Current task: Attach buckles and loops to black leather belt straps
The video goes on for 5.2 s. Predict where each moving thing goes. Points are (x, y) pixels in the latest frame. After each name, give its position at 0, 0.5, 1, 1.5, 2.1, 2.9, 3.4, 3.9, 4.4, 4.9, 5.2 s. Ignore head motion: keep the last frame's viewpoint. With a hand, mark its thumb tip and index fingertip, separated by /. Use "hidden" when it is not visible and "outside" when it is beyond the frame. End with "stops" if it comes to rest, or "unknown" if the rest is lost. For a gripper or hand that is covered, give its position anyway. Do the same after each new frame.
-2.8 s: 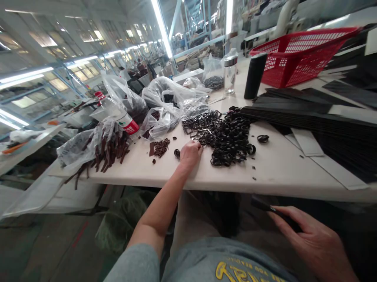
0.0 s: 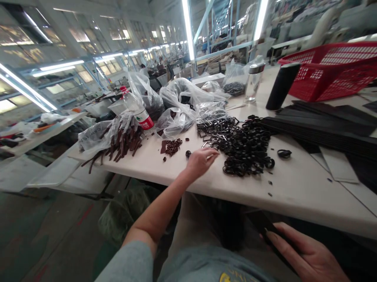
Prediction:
black leather belt strap: (265, 226) (264, 231) (273, 227) (264, 226) (273, 223) (266, 218) (261, 219) (278, 233) (268, 242) (272, 271) outside
rectangular metal buckle: (206, 145) (209, 147) (212, 150) (246, 186) (273, 219) (272, 226) (270, 229) (274, 229) (258, 231) (275, 266) (285, 248)
left hand: (218, 156)/(222, 156) (205, 145)/(207, 148) (210, 148)/(208, 150) (239, 179)/(233, 180) (263, 221)/(254, 222) (274, 225)/(260, 212) (265, 222)/(249, 204) (271, 225)/(268, 223) (270, 257)/(258, 227) (262, 267)/(272, 270) (277, 250)/(290, 255)
right hand: (266, 233)/(262, 234) (265, 237)/(259, 240) (271, 230)/(264, 235) (265, 231)/(259, 237) (271, 228)/(263, 231) (273, 232)/(269, 242) (267, 232)/(270, 249) (277, 225)/(280, 241) (265, 242)/(275, 261) (292, 265)/outside (313, 246)/(302, 262)

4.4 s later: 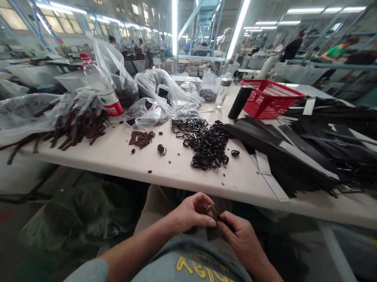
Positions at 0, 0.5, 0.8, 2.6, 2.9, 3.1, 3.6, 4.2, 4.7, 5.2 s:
black leather belt strap: (217, 219) (217, 240) (296, 198) (241, 161) (249, 161) (250, 164) (254, 172) (236, 169) (236, 172) (239, 172)
black leather loop: hidden hidden hidden (242, 168) (250, 167) (252, 170) (254, 180) (236, 176) (235, 179) (239, 178)
rectangular metal buckle: (211, 211) (219, 236) (228, 220) hidden hidden hidden hidden hidden hidden (236, 205)
black leather loop: (161, 150) (161, 150) (161, 150) (161, 150) (161, 150) (161, 150) (174, 148) (226, 181) (236, 191) hidden
left hand: (217, 229)/(212, 208) (211, 239)/(217, 240) (222, 224)/(229, 226) (246, 196)/(242, 196) (193, 168)/(194, 169) (165, 155)/(165, 154) (173, 151)/(172, 154) (225, 184)/(217, 187) (236, 195)/(233, 187) (234, 197)/(238, 194)
right hand: (215, 219)/(219, 232) (230, 232)/(233, 244) (244, 215)/(237, 228) unknown

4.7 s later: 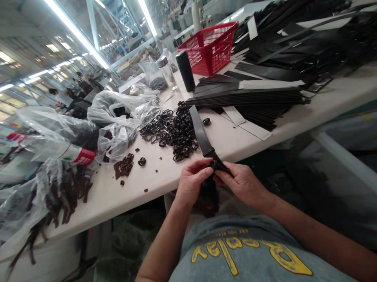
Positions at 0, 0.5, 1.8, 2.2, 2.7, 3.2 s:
black leather belt strap: (206, 146) (208, 145) (211, 144) (218, 143) (209, 150) (196, 154)
black leather loop: (209, 152) (211, 149) (215, 150) (220, 147) (221, 159) hidden
left hand: (213, 169)/(210, 161) (215, 170)/(218, 163) (221, 170)/(221, 168) (207, 152)/(209, 147) (220, 154)/(222, 152) (218, 169)/(224, 162)
right hand: (215, 171)/(216, 178) (216, 173)/(209, 172) (220, 170)/(218, 175) (231, 164)/(224, 173) (223, 166)/(224, 173) (222, 176)/(222, 181)

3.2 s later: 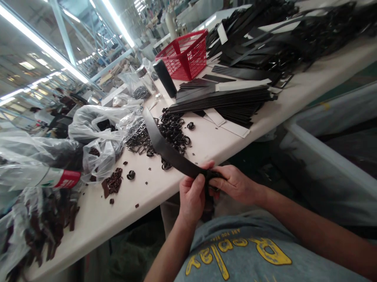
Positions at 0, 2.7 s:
black leather belt strap: (180, 162) outside
right hand: (206, 182)/(209, 185) outside

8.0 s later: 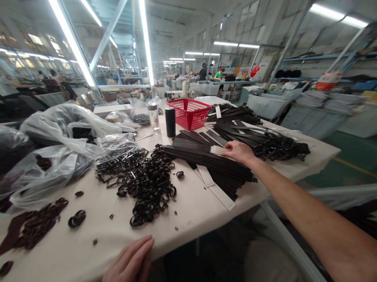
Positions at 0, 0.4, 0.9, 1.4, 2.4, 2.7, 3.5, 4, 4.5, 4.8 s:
black strap with white backing strip: (219, 150) (221, 159) (207, 237) (212, 248) (217, 263) (217, 267) (213, 260) (204, 248) (204, 245) (206, 254)
left hand: (145, 252)/(152, 243) (147, 250)/(153, 240) (190, 220)/(208, 221) (203, 233)/(213, 222) (210, 243)/(218, 235) (211, 246)/(219, 240) (219, 256)/(215, 233) (208, 243)/(205, 222) (208, 244)/(207, 224) (209, 250)/(210, 230)
right hand: (222, 154)/(225, 152) (215, 157)/(218, 160) (220, 265)/(221, 245) outside (221, 277)/(224, 240) (223, 278)/(222, 244) outside/(223, 244) outside outside outside

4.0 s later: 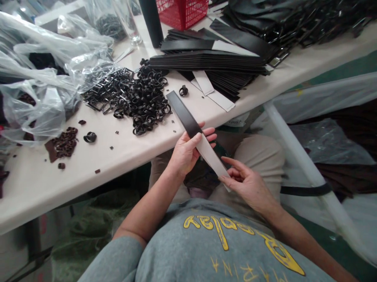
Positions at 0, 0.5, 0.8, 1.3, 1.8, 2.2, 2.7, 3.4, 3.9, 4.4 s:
left hand: (203, 132)/(202, 121) (203, 133)/(204, 121) (204, 137)/(206, 125) (188, 132)/(205, 127) (189, 132)/(205, 128) (204, 136)/(206, 128) (200, 136)/(201, 125) (199, 135)/(196, 126) (200, 137)/(200, 127) (200, 137)/(201, 128)
right hand: (219, 176)/(220, 159) (222, 176)/(222, 162) (221, 174)/(222, 170) (217, 171)/(222, 177) (215, 169)/(221, 176) (214, 170)/(220, 176) (223, 186)/(229, 165) (223, 183)/(216, 177) (221, 184)/(214, 186) (217, 189)/(212, 191)

